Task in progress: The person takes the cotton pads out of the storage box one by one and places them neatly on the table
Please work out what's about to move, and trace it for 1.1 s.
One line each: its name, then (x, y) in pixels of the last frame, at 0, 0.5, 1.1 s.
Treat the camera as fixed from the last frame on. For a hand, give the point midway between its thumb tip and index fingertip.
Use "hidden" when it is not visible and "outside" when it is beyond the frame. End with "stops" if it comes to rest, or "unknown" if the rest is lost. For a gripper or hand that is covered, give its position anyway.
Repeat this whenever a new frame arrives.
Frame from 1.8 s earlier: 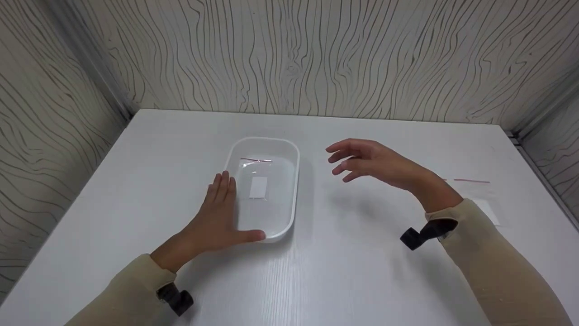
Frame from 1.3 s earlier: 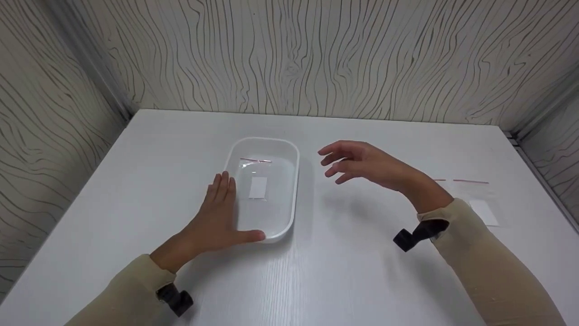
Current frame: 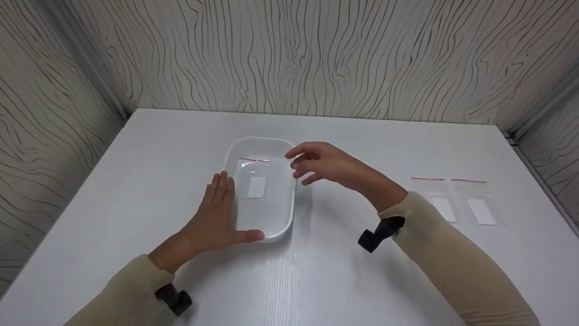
right hand: (297, 171) (290, 164) (277, 160)

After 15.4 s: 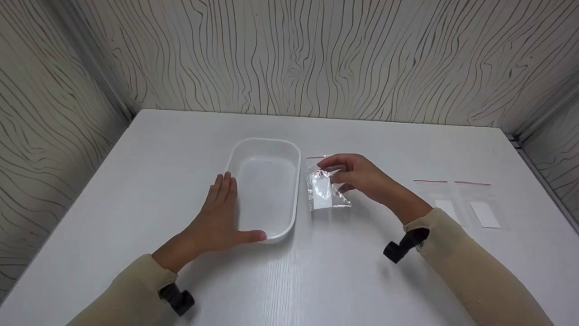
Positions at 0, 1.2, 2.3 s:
clear zip bag with white cotton pad: (327, 184) (362, 194) (388, 203)
right hand: (332, 182) (368, 191) (388, 196)

